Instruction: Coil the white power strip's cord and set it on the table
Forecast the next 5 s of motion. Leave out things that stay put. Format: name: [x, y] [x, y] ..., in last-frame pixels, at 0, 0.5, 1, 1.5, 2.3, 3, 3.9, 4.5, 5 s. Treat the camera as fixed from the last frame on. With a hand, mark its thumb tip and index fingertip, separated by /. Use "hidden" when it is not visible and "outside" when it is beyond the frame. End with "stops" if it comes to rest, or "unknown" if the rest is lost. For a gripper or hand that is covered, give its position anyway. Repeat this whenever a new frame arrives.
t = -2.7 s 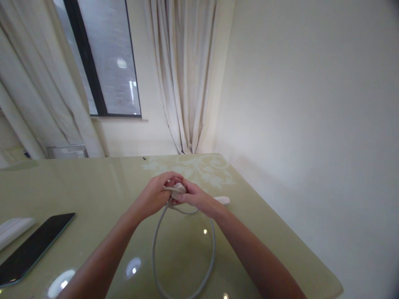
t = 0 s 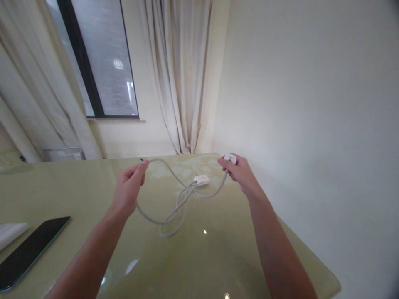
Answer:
white power strip with cord: [201, 180] [189, 179] [189, 179] [195, 180] [193, 182] [195, 174] [150, 185] [141, 177] [170, 159]
left hand: [147, 162]/[138, 181] [52, 174]/[74, 201] unknown
right hand: [218, 158]/[222, 160] [186, 185]/[187, 187] [186, 185]/[183, 186] [188, 185]/[189, 191] [183, 188]/[182, 195] [192, 176]/[193, 180] [207, 159]/[203, 166] [195, 163]/[196, 175] [206, 157]/[202, 165]

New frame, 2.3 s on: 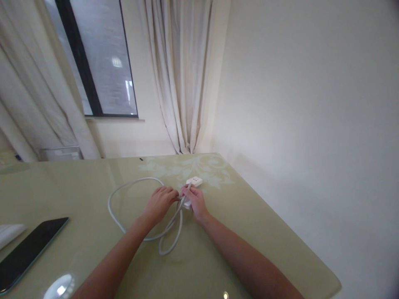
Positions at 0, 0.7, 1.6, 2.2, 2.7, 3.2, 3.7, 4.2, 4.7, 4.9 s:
white power strip with cord: [194, 182] [196, 174] [151, 184] [142, 177] [171, 158] [228, 148] [184, 185] [223, 145] [235, 153] [212, 149]
left hand: [176, 197]/[178, 198] [164, 175]/[165, 179] [179, 174]/[187, 178] [177, 172]/[174, 173] [159, 169]/[153, 171] [151, 161]/[153, 162] [129, 154]/[132, 152] [80, 145]/[83, 145] [178, 198]/[191, 205] [187, 185]/[191, 190]
right hand: [184, 187]/[183, 195] [193, 175]/[193, 179] [209, 159]/[205, 166] [197, 163]/[197, 175] [208, 157]/[203, 165] [231, 151]/[231, 155] [206, 179]/[206, 184] [207, 165]/[212, 164] [209, 160]/[206, 161] [205, 159]/[195, 164]

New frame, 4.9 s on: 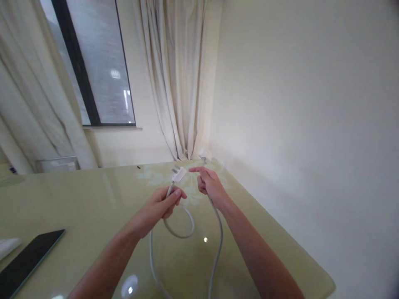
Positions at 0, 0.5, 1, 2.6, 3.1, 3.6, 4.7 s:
white power strip with cord: [205, 156] [173, 164] [87, 152] [89, 166] [118, 159] [62, 177] [72, 170]
left hand: [182, 192]/[186, 196] [173, 181]/[181, 182] [100, 162]/[100, 171] [97, 177]/[90, 181] unknown
right hand: [199, 166]/[190, 171] [173, 192]/[175, 199] [192, 192]/[188, 194] [261, 167]/[265, 172] [237, 183]/[234, 180] [267, 159]/[266, 163] unknown

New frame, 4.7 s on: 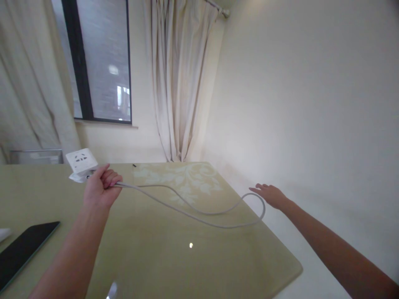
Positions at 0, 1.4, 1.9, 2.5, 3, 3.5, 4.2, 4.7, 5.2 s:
white power strip with cord: [82, 161] [120, 173] [84, 152] [174, 151] [192, 170] [198, 168] [196, 170] [203, 173] [210, 163]
left hand: [115, 167]/[100, 177] [131, 170]/[128, 174] [81, 160]/[90, 166] [169, 175]/[170, 179] [166, 175]/[163, 180] [171, 176]/[167, 177] [168, 176]/[169, 172] unknown

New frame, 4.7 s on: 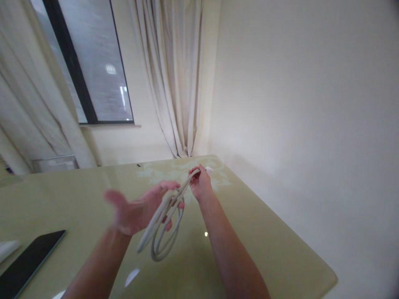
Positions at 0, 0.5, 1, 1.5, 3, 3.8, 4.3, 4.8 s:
white power strip with cord: [207, 170] [213, 159] [187, 221] [214, 216] [233, 199] stops
right hand: [199, 165]/[198, 168] [194, 160]/[192, 165] [174, 185]/[178, 172] [193, 171]/[196, 177] [197, 204]/[197, 196] [163, 244]/[158, 237] [162, 248]/[160, 240] [161, 245]/[157, 238]

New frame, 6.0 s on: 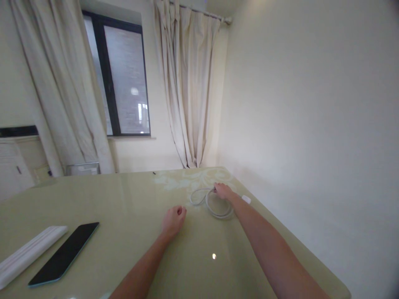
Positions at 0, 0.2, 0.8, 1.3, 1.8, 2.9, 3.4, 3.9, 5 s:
white power strip with cord: [240, 208] [232, 209] [188, 204] [190, 206] [158, 200] [167, 181] [167, 191] [192, 184] [185, 181]
left hand: [185, 207]/[180, 217] [182, 200]/[180, 209] [192, 192]/[193, 189] [187, 177]/[189, 183] [151, 174]/[153, 175] [174, 177]/[174, 177] [193, 188]/[192, 193] [195, 188]/[199, 190] [190, 184]/[188, 183]
right hand: [212, 191]/[213, 187] [208, 179]/[208, 177] [203, 163]/[205, 167] [195, 167]/[195, 169] [213, 181]/[210, 180] [196, 182]/[190, 183] [196, 174]/[188, 171] [195, 176]/[192, 173] [195, 173]/[194, 171]

